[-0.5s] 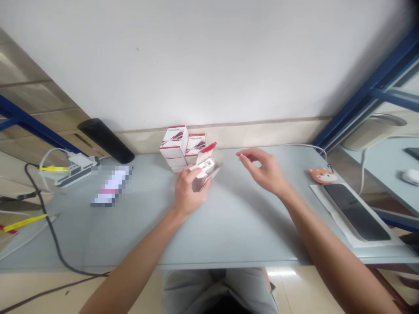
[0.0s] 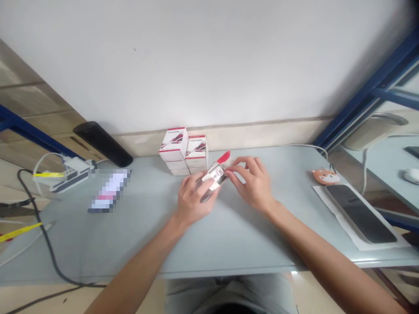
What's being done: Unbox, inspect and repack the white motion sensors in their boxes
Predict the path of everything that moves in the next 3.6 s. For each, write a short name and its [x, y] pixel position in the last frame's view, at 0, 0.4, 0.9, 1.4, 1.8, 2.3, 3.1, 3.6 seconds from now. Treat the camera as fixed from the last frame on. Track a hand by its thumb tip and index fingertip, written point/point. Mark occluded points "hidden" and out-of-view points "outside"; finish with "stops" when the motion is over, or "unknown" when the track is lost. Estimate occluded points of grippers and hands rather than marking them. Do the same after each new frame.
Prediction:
white and red sensor box: [213, 180] [218, 181] [219, 189] [221, 189] [208, 173] [203, 147] [205, 142] [268, 137]
stack of three white and red boxes: [183, 154] [183, 154] [183, 154] [183, 154] [183, 154] [183, 154] [192, 156] [252, 151]
left hand: [215, 186]/[214, 182] [218, 190]/[200, 171] [218, 192]/[221, 174] [218, 193]/[216, 178] [203, 178]/[191, 164] [172, 159]/[154, 149] [184, 159]/[181, 148] [246, 154]/[234, 140]
right hand: [230, 172]/[228, 172] [232, 173]/[230, 160] [231, 181]/[233, 167] [230, 182]/[226, 180] [214, 198]/[221, 161] [211, 165]/[208, 149] [267, 157]/[276, 143] [283, 150]/[275, 140]

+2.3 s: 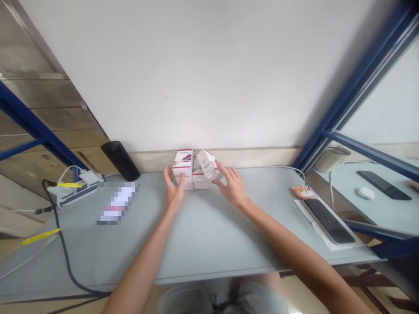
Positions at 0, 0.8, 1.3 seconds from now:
white and red sensor box: [208, 165] [209, 161] [258, 159]
stack of three white and red boxes: [188, 173] [199, 172] [246, 170]
left hand: [183, 174]/[168, 165] [193, 174]/[189, 165] [242, 171]/[232, 160]
right hand: [215, 179]/[213, 167] [258, 174]/[264, 164] [269, 169]/[264, 161]

